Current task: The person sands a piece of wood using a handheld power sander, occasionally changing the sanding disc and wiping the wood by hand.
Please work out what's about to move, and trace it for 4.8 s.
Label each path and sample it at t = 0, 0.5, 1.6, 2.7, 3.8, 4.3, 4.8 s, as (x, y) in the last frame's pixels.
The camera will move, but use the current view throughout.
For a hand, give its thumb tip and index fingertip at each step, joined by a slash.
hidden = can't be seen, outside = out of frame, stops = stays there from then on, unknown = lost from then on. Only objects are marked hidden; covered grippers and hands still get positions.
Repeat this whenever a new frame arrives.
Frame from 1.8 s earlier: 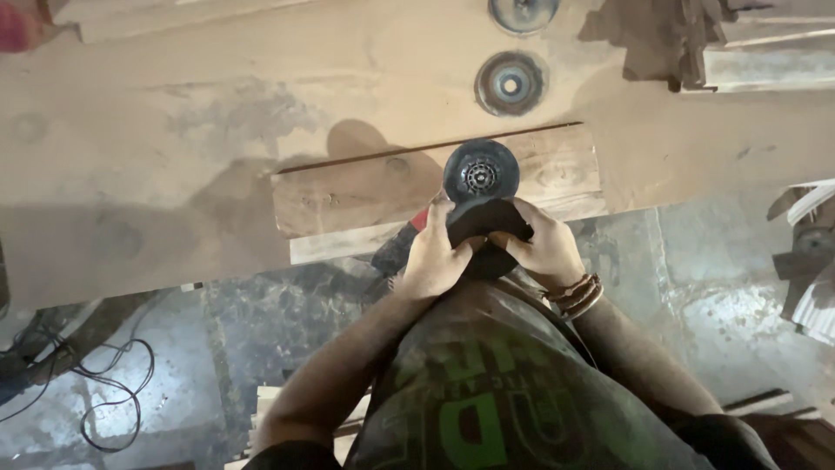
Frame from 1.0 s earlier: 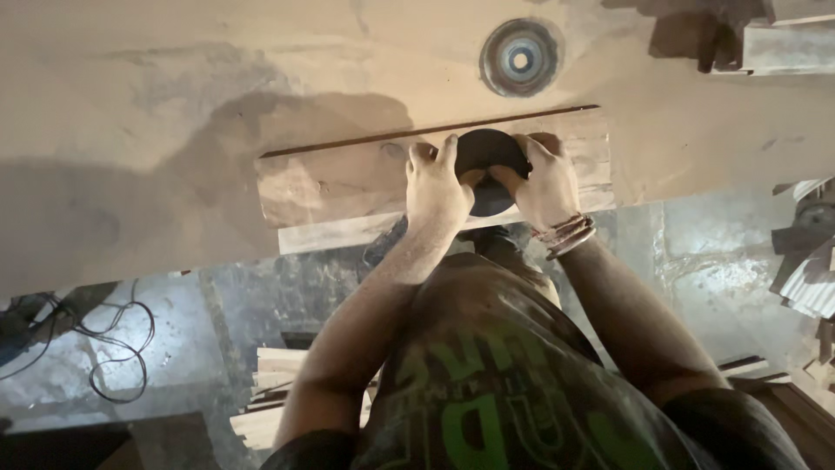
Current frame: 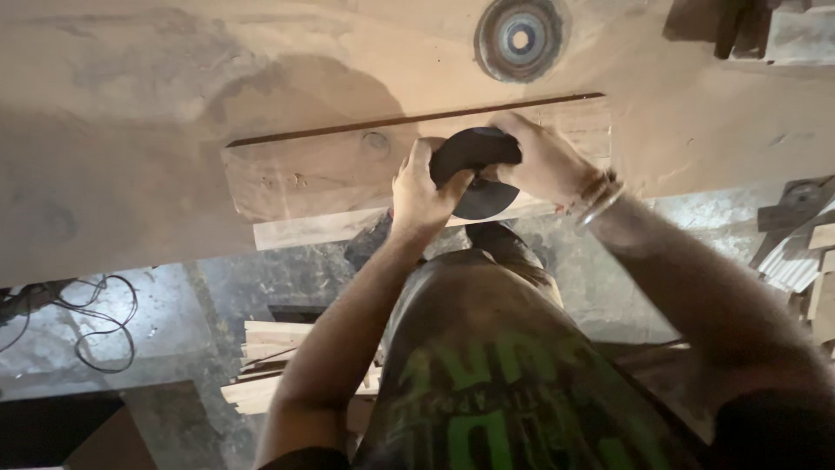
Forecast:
red and black angle grinder: (398, 225) (396, 223) (444, 207) (453, 200) (444, 204) stops
smooth blue-gray sanding disc: (476, 174) (486, 170) (490, 153) (496, 152) (500, 158) (511, 154) (502, 166)
left hand: (467, 174)/(446, 145) (474, 168)/(443, 144) (460, 163)/(465, 137) (467, 158)/(467, 140) (476, 162)/(456, 150) (487, 179)/(480, 135) (485, 171)/(476, 131)
right hand: (487, 172)/(488, 131) (481, 156)/(462, 137) (489, 161)/(483, 115) (499, 148)/(484, 124) (501, 156)/(504, 125) (523, 141)/(516, 146) (495, 154)/(492, 105)

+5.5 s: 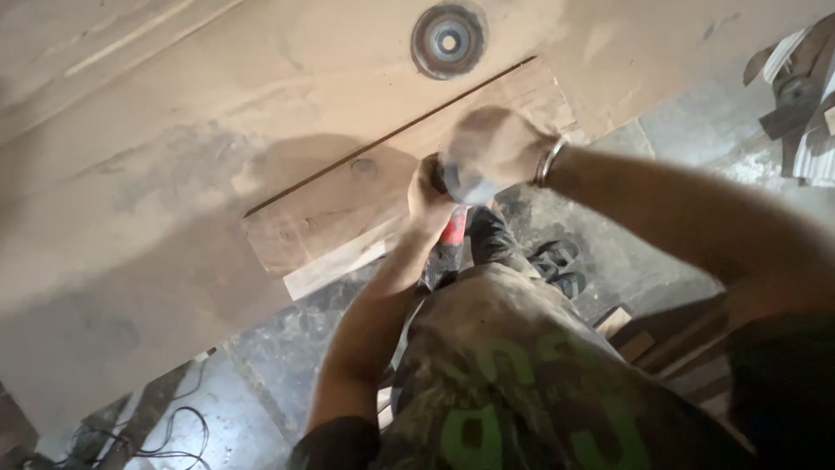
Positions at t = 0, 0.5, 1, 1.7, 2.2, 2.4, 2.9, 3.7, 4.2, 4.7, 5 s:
red and black angle grinder: (453, 228) (456, 221) (457, 219) (457, 214) (469, 218) (469, 220) (467, 216) (473, 211) (474, 212) (476, 217) (475, 224)
smooth blue-gray sanding disc: (471, 174) (470, 161) (471, 162) (479, 163) (484, 164) (482, 163) (482, 157) (483, 149) (502, 130) (518, 120) (508, 114)
left hand: (472, 187)/(450, 162) (466, 173)/(446, 152) (465, 175)/(446, 153) (464, 169)/(437, 141) (481, 168)/(454, 143) (481, 179)/(454, 143) (478, 171)/(465, 161) (488, 166)/(459, 147) (488, 164)/(470, 145) (478, 174)/(468, 156) (482, 181)/(466, 155)
right hand: (474, 156)/(457, 143) (464, 163)/(438, 153) (473, 148)/(452, 113) (443, 183)/(433, 168) (436, 151)/(431, 138) (448, 126)/(449, 121) (437, 168)/(429, 146) (482, 78)/(477, 81) (453, 182)/(433, 163) (468, 157)/(463, 143) (466, 161)/(464, 149)

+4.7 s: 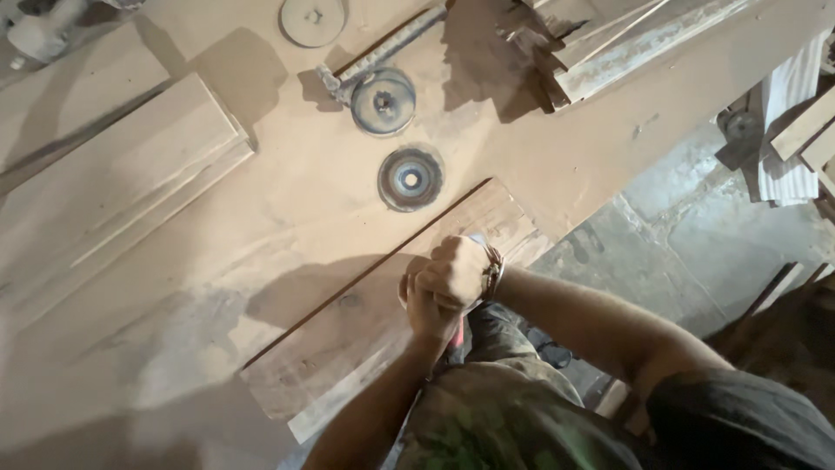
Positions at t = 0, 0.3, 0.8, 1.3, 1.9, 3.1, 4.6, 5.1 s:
red and black angle grinder: (457, 332) (457, 337) (448, 291) (444, 270) (405, 295) (367, 316) (379, 281) (385, 283)
smooth blue-gray sanding disc: (474, 256) (465, 248) (451, 236) (450, 216) (362, 248) (297, 281) (349, 220) (374, 220)
worn dark grinding disc: (410, 179) (410, 179) (410, 179) (410, 179) (410, 179) (410, 179) (403, 146) (442, 154)
left hand: (453, 288)/(440, 274) (457, 294)/(438, 274) (469, 317)/(429, 294) (457, 304)/(419, 283) (414, 339)/(430, 321) (398, 351)/(402, 333) (406, 311)/(369, 302) (397, 324)/(365, 308)
right hand: (434, 294)/(428, 283) (435, 295)/(430, 286) (418, 269)/(419, 260) (520, 366)/(510, 375) (493, 341)/(481, 334) (473, 316)/(461, 305) (416, 153)/(417, 103) (473, 146)/(468, 132)

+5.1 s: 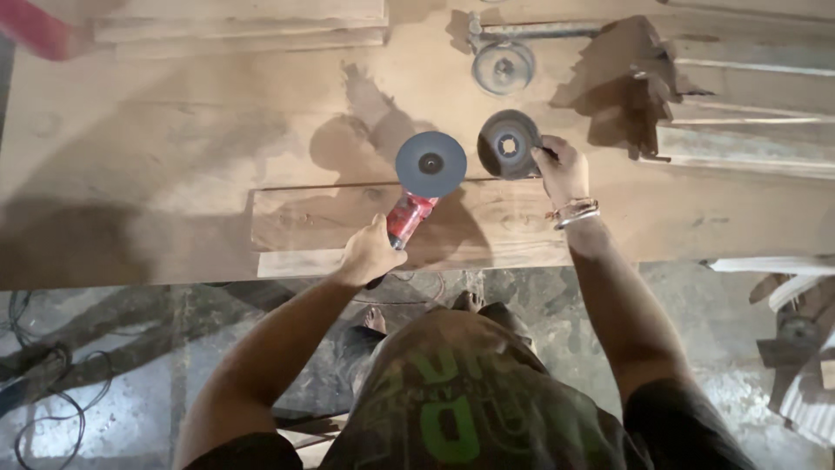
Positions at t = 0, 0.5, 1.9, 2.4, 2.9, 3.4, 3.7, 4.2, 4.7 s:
worn dark grinding disc: (509, 145) (483, 173) (463, 182) (465, 181) (470, 180) (473, 190) (472, 184) (461, 179) (465, 185)
left hand: (399, 253)/(382, 228) (395, 254)/(381, 223) (397, 253)/(380, 216) (397, 254)/(381, 213) (398, 255)/(382, 212) (398, 254)/(382, 217) (398, 253)/(382, 218) (395, 252)/(379, 208) (396, 256)/(381, 220)
right hand: (536, 151)/(538, 140) (507, 182)/(504, 173) (483, 185)/(481, 180) (492, 179)/(489, 180) (493, 185)/(487, 177) (494, 184)/(491, 172) (494, 181)/(491, 172) (488, 190)/(482, 178) (489, 181)/(486, 174)

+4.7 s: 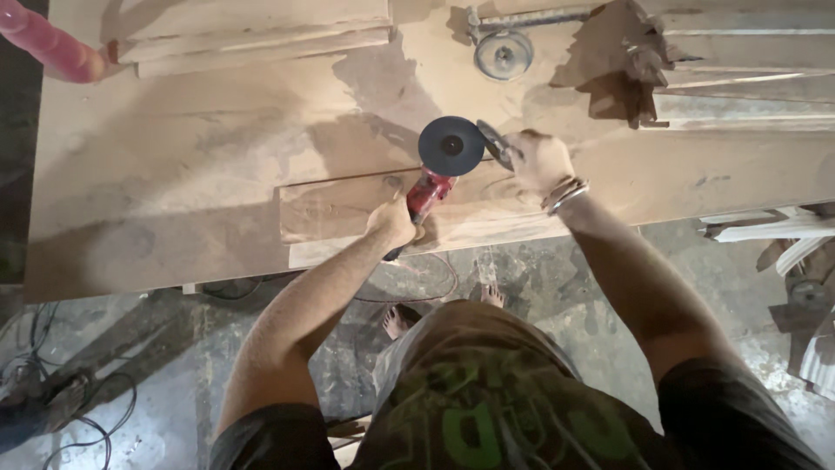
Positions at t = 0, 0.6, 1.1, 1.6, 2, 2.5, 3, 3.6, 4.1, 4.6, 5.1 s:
red and black angle grinder: (425, 195) (424, 197) (429, 196) (423, 200) (420, 196) (426, 198) (513, 224) (599, 286) (577, 296) (431, 306) (360, 303)
smooth blue-gray sanding disc: (451, 145) (449, 148) (453, 148) (451, 149) (444, 146) (451, 147) (521, 154) (605, 232) (572, 247) (412, 259) (350, 269)
worn dark grinding disc: (497, 145) (497, 158) (498, 152) (566, 127) (585, 90) (585, 90) (585, 90) (585, 90) (585, 90) hidden hidden
left hand: (420, 234)/(402, 200) (419, 235)/(400, 201) (421, 233)/(404, 205) (421, 233)/(402, 203) (413, 231)/(395, 203) (419, 232)/(403, 202) (503, 272)/(505, 242) (568, 349)/(561, 307) (548, 364)/(529, 319) (461, 365)/(439, 321) (406, 358)/(396, 331)
right hand: (511, 148)/(507, 141) (514, 150)/(510, 140) (512, 158)/(506, 152) (586, 131)/(584, 129) (562, 261)/(561, 267) (586, 334)/(586, 339) (547, 257)/(526, 247) (581, 295)/(567, 283) (557, 312)/(552, 297) (410, 324)/(426, 310) (353, 324)/(377, 293)

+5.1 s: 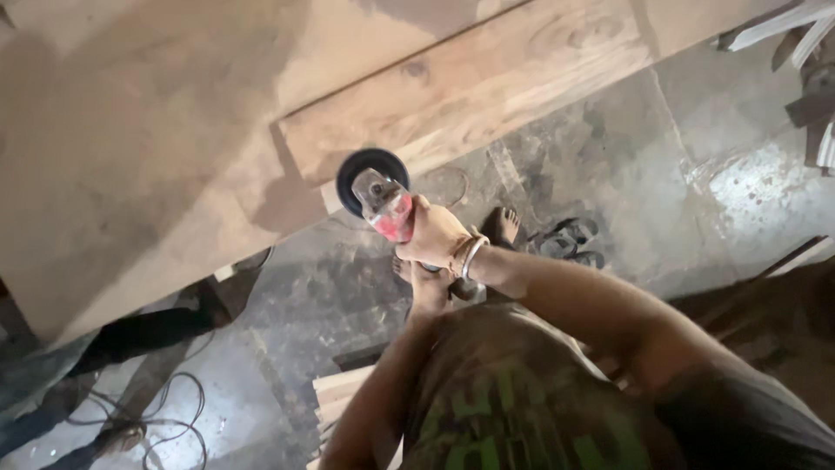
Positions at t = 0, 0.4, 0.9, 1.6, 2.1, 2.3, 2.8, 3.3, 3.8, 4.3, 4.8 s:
red and black angle grinder: (394, 218) (478, 187) (580, 139) (467, 163) (399, 178) (379, 180) (366, 185) (417, 192) (513, 168) (556, 159) (588, 143)
smooth blue-gray sanding disc: (372, 183) (453, 150) (564, 100) (447, 126) (373, 143) (353, 148) (339, 155) (391, 160) (494, 136) (536, 126) (568, 111)
left hand: (459, 262)/(438, 236) (530, 242)/(515, 211) (604, 210)/(596, 181) (514, 229)/(487, 194) (462, 232)/(435, 199) (445, 229)/(415, 198) (432, 227)/(408, 200) (483, 226)/(456, 204) (573, 216)/(562, 197) (612, 214)/(593, 192) (639, 205)/(628, 186)
right hand: (398, 245)/(412, 203) (469, 213)/(479, 181) (556, 163)/(564, 149) (454, 191)/(463, 175) (393, 208)/(404, 176) (374, 209)/(385, 175) (370, 212)/(384, 179) (421, 216)/(422, 185) (513, 192)/(526, 164) (552, 185)/(561, 158) (579, 170)/(588, 147)

